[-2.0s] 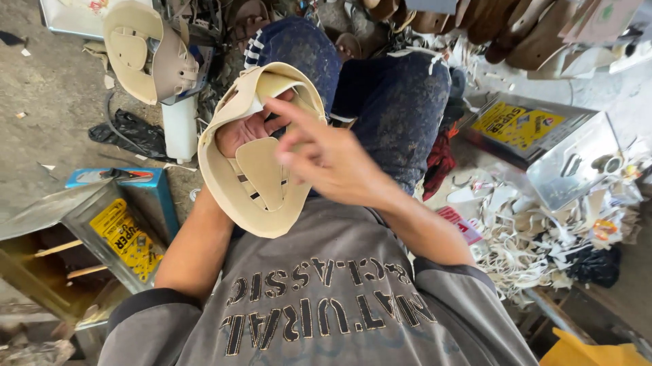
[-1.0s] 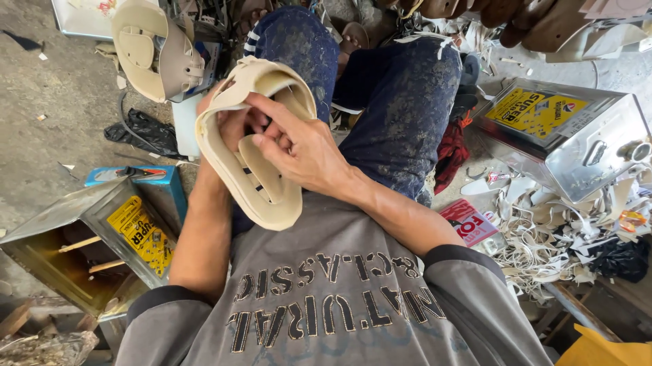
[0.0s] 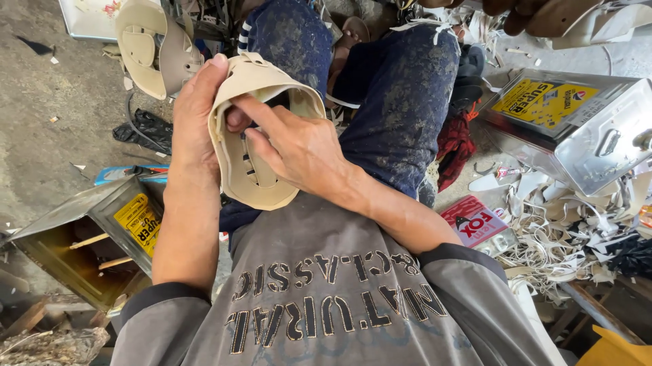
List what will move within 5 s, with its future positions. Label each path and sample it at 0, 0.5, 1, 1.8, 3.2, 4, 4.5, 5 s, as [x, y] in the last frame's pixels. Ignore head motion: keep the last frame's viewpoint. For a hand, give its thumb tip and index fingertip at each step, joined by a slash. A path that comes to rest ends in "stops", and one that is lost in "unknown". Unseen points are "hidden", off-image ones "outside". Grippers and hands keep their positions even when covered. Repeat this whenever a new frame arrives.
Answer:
beige sandal upper: [260, 137] [256, 133] [257, 133] [266, 120] [276, 115] [275, 118] [281, 123] [273, 107]
left hand: [223, 57]/[228, 85] [227, 51]/[239, 75] [212, 55]/[233, 64] [212, 73]/[221, 82] [216, 75]/[230, 72] [205, 84]/[234, 89] [228, 112]/[231, 96] [220, 121]/[204, 88]
right hand: [256, 130]/[241, 99] [268, 120]/[242, 93] [264, 124]/[263, 93] [268, 118]/[250, 93] [255, 142]/[235, 120] [295, 118]/[288, 94] [323, 120]/[371, 69] [329, 101]/[390, 55]

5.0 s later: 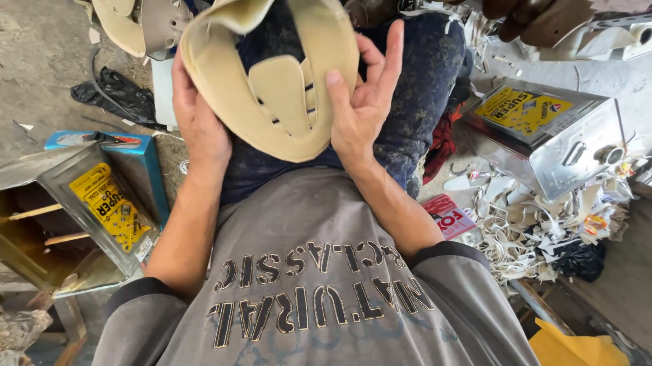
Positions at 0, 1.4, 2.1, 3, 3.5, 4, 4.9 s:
beige sandal upper: [271, 73] [258, 54] [255, 67] [242, 112] [226, 93] [218, 83] [228, 85]
left hand: [210, 81]/[193, 42] [268, 147]/[276, 144] [279, 160]/[282, 152] [270, 86]/[283, 76] [250, 59]/[262, 59] [255, 48]/[255, 55] [267, 49]/[256, 35]
right hand: [333, 73]/[400, 33] [280, 152]/[288, 121] [276, 134]/[298, 75] [326, 159]/[351, 103] [283, 78]/[303, 29] [277, 94]/[277, 21] [277, 62]/outside

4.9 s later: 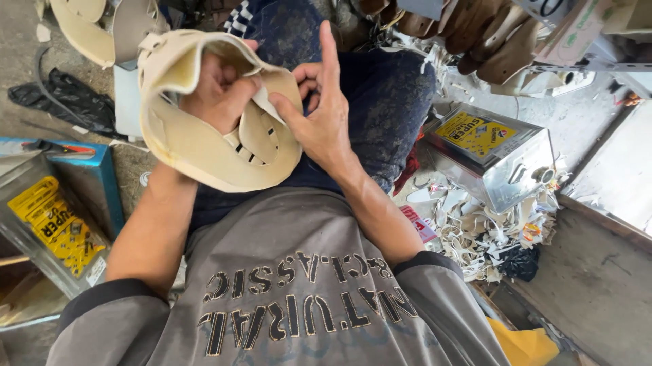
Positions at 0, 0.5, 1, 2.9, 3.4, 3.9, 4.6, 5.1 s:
beige sandal upper: [220, 114] [225, 99] [223, 96] [220, 87] [221, 92] [234, 73] [221, 79] [207, 88]
left hand: [261, 80]/[250, 65] [267, 63]/[248, 29] [268, 63]/[264, 49] [265, 56]/[274, 53] [260, 62]/[268, 55] [278, 53]/[270, 61] [272, 58]/[279, 62] [265, 51]/[276, 42]

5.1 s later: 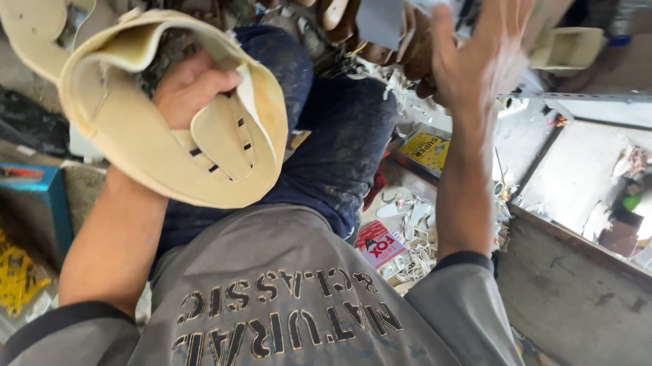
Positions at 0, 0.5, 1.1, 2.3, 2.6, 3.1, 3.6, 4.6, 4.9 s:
beige sandal upper: [177, 112] [190, 139] [217, 217] [166, 132] [179, 81] [182, 84] [181, 88] [206, 93] [193, 98]
left hand: [236, 78]/[247, 69] [239, 96]/[251, 86] [290, 173]/[296, 175] [206, 79]/[216, 70] [216, 44]/[226, 35] [232, 49]/[238, 50] [228, 50]/[234, 54] [248, 66]/[245, 50] [239, 65]/[243, 54]

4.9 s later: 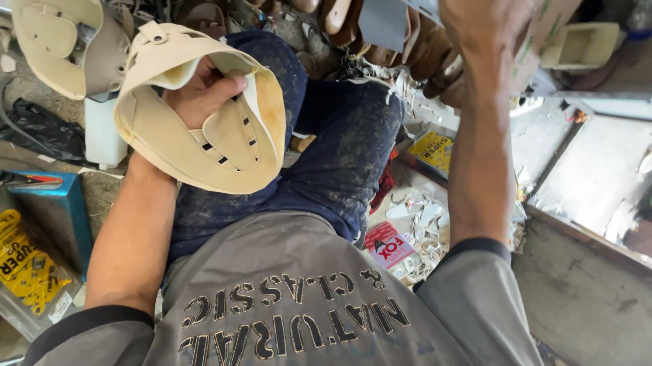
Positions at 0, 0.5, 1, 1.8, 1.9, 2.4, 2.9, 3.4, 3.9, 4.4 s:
left hand: [243, 77]/[247, 66] [251, 72]/[260, 62] [240, 74]/[253, 68] [243, 72]/[249, 65] [243, 71]/[249, 66] [244, 71]/[248, 68] [238, 71]/[242, 65] [236, 69]/[244, 63] [226, 65]/[226, 81] [229, 59]/[221, 81]

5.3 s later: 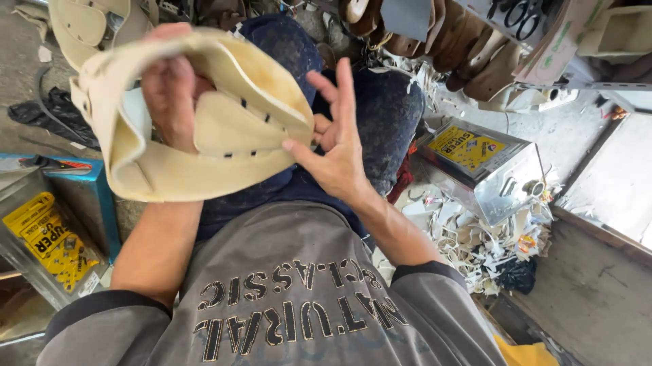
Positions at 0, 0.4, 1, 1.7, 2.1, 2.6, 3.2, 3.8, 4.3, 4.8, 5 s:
beige sandal upper: [194, 117] [231, 128] [218, 112] [203, 124] [238, 209] [244, 258] [231, 237] [225, 225] [211, 149] [199, 131] [209, 121]
left hand: [179, 59]/[185, 36] [258, 113]/[265, 106] [264, 87]/[243, 71] [258, 108]/[256, 91] [313, 201]/[317, 174] [315, 249]/[320, 230] [298, 213]/[304, 199] [284, 197]/[288, 178] [246, 109]/[233, 88] [231, 94]/[219, 75] [239, 88]/[232, 71]
right hand: [285, 141]/[349, 66] [300, 106]/[373, 53] [301, 119]/[303, 87] unknown

